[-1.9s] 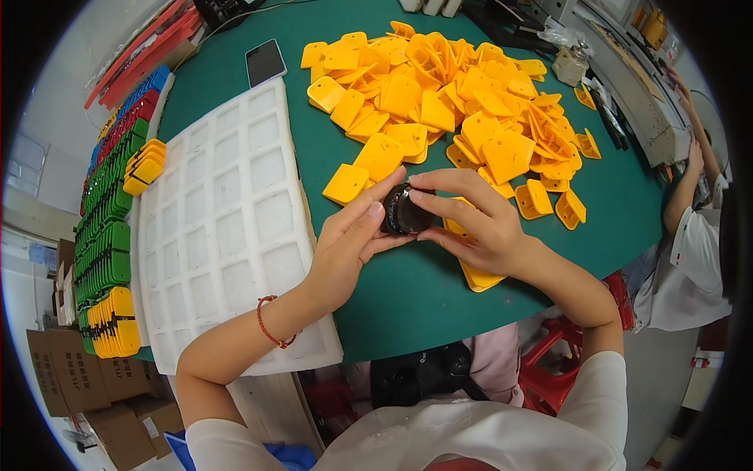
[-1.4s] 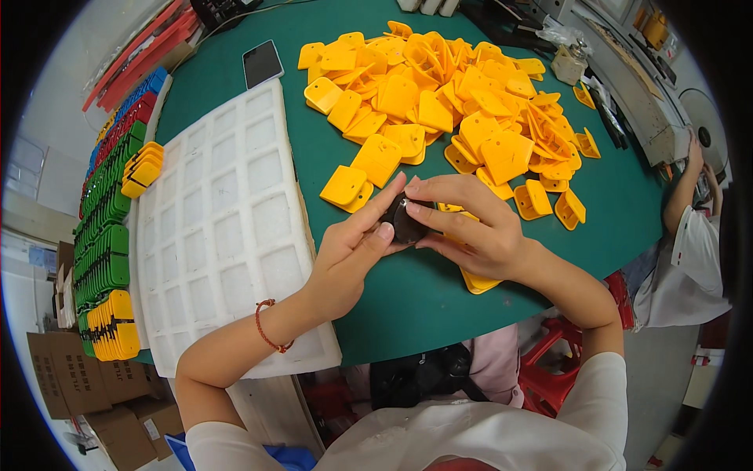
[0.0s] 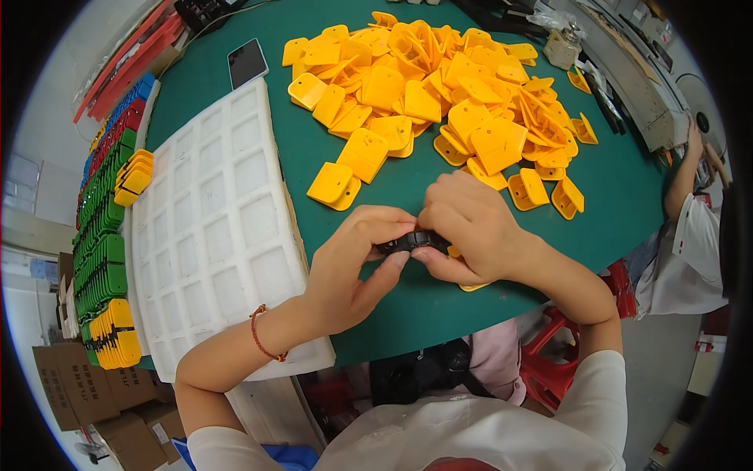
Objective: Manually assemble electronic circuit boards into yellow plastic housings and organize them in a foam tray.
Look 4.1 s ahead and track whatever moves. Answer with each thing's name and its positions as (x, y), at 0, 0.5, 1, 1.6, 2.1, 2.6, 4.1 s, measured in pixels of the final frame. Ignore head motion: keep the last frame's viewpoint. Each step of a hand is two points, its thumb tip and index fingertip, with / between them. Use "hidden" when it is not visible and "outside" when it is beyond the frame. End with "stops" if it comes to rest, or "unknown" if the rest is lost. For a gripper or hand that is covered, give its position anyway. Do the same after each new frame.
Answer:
black round smartwatch body: (412, 243) (415, 267) (416, 271) (377, 227) (354, 206) (365, 216) (382, 215)
yellow plastic clip: (448, 213) (448, 213) (448, 213) (448, 213) (446, 211) (443, 188) (372, 253)
left hand: (399, 255)/(404, 227) (397, 276)/(415, 252) (396, 277)/(419, 255) (395, 254)/(388, 210) (358, 223)/(367, 194) (354, 206)/(367, 191) (389, 227)/(379, 190)
right hand: (418, 250)/(433, 228) (416, 281)/(434, 259) (415, 286)/(434, 264) (420, 264)/(435, 227) (435, 235)/(437, 196) (441, 178)/(429, 170) (500, 122)/(516, 114)

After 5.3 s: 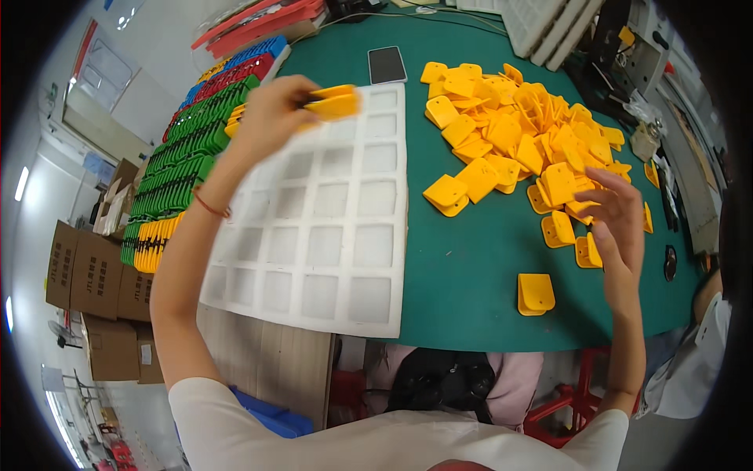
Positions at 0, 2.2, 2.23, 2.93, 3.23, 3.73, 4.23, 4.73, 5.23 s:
black round smartwatch body: (671, 261) (502, 239) (497, 240) (484, 224) (495, 227) (494, 232) (494, 235) (494, 237) (500, 247)
left hand: (316, 119)/(319, 97) (471, 190)/(501, 198) (470, 189)/(501, 198) (471, 205)/(489, 197) (478, 220)/(495, 197) (484, 233)/(498, 199) (481, 237)/(497, 200) (482, 241)/(498, 202) (489, 259)/(494, 229)
right hand: (597, 225)/(599, 177) (518, 263)/(537, 191) (505, 265)/(520, 192) (502, 261)/(506, 219) (510, 252)/(514, 217) (509, 258)/(506, 226) (510, 257)/(505, 226) (507, 258)/(503, 228) (504, 257)/(515, 227)

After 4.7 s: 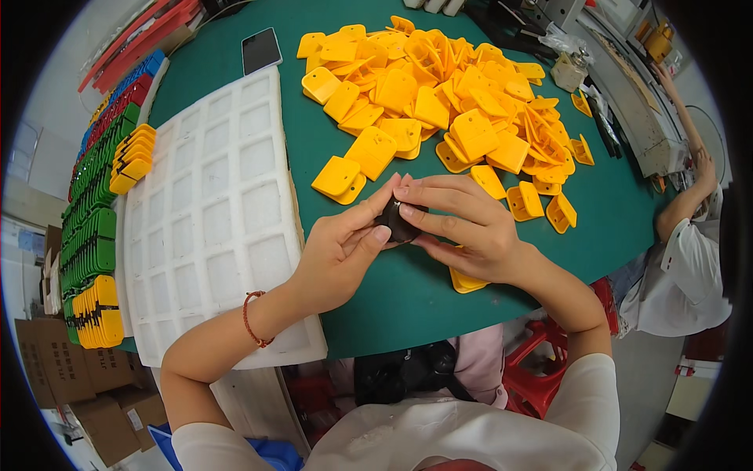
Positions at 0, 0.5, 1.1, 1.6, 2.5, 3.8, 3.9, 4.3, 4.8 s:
black round smartwatch body: (401, 218) (411, 228) (415, 255) (419, 246) (398, 224) (402, 222) (397, 218) (403, 223) (386, 209)
left hand: (386, 230)/(397, 177) (400, 247)/(398, 211) (398, 267)/(407, 241) (396, 256)/(400, 228) (381, 226)/(380, 199) (395, 238)/(393, 204) (393, 234)/(390, 192) (394, 237)/(391, 209) (381, 222)/(376, 193)
right hand: (424, 238)/(406, 210) (418, 240)/(422, 205) (422, 267)/(434, 245) (432, 282)/(446, 238) (452, 413)/(466, 361) (409, 244)/(409, 207) (410, 249)/(416, 185) (417, 239)/(420, 214) (446, 160)/(460, 120)

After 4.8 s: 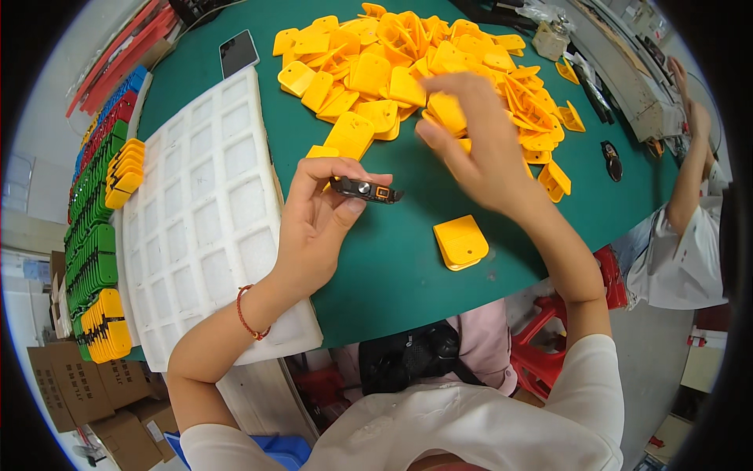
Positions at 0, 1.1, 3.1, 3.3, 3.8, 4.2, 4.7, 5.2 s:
black round smartwatch body: (365, 190) (356, 184) (344, 196) (344, 196) (350, 186) (350, 187) (352, 197) (365, 210)
yellow plastic clip: (447, 113) (418, 103) (393, 148) (393, 148) (408, 113) (406, 115) stops
left hand: (362, 204)/(353, 175) (338, 178)/(353, 157) (328, 183)/(351, 181) (332, 187)/(353, 175) (341, 178)/(363, 161) (339, 177)/(359, 163) (340, 186)/(353, 163) (374, 226)/(368, 201)
right hand: (425, 135)/(435, 92) (433, 136)/(444, 88) (404, 162)/(410, 128) (404, 162)/(409, 127) (424, 130)/(427, 98) stops

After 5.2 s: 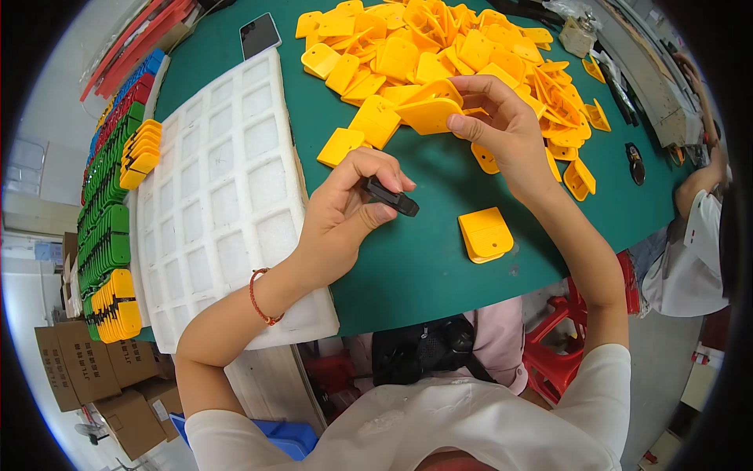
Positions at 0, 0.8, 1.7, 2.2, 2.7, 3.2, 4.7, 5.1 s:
black round smartwatch body: (391, 197) (368, 172) (374, 179) (405, 192) (409, 204) (405, 203) hidden hidden
black round smartwatch body: (635, 164) (635, 164) (635, 164) (635, 164) (635, 164) (635, 164) (635, 164) (625, 124)
yellow plastic clip: (431, 107) (426, 165) (419, 194) (394, 227) (398, 230) (382, 239) hidden hidden
yellow plastic clip: hidden hidden (481, 94) (460, 103) (424, 171) (438, 173) hidden hidden
left hand: (399, 213)/(394, 187) (379, 190)/(363, 168) (385, 181)/(380, 140) (411, 212)/(393, 172) (419, 222)/(392, 170) (388, 178)/(435, 181) (139, 169)/(123, 147) (351, 217)/(371, 176)
right hand: (449, 120)/(450, 88) (457, 159)/(472, 156) (474, 105)/(477, 73) (472, 80)/(444, 85) (429, 154)/(422, 161) (458, 189)/(417, 152) (632, 187)/(662, 157) (608, 126)/(634, 106)

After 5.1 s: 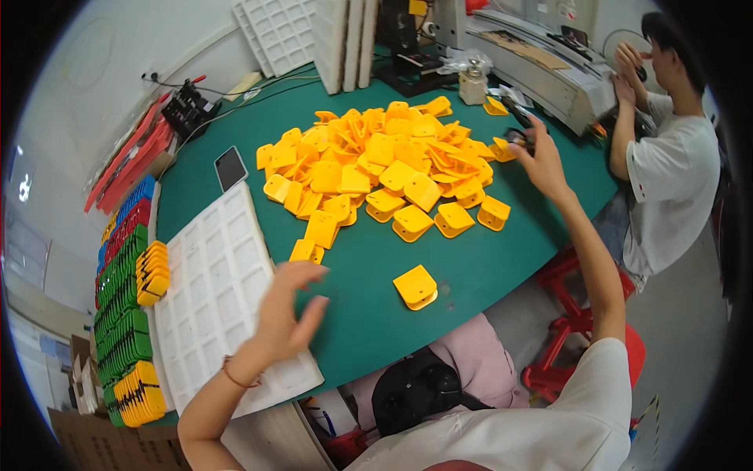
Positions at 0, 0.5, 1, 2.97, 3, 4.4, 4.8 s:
black round smartwatch body: (520, 140) (342, 270) (331, 262) (336, 271) (336, 271) (351, 288) (351, 294)
left hand: (311, 299)/(314, 268) (310, 255)/(342, 246) (309, 260)/(328, 240) (336, 286)/(329, 244) (336, 286)/(329, 244) (347, 301)/(342, 279) (344, 307)/(347, 282)
right hand: (509, 150)/(526, 118) (360, 294)/(322, 227) (365, 270)/(342, 243) (365, 281)/(339, 266) (364, 281)/(340, 266) (365, 295)/(366, 279) (366, 302)/(376, 286)

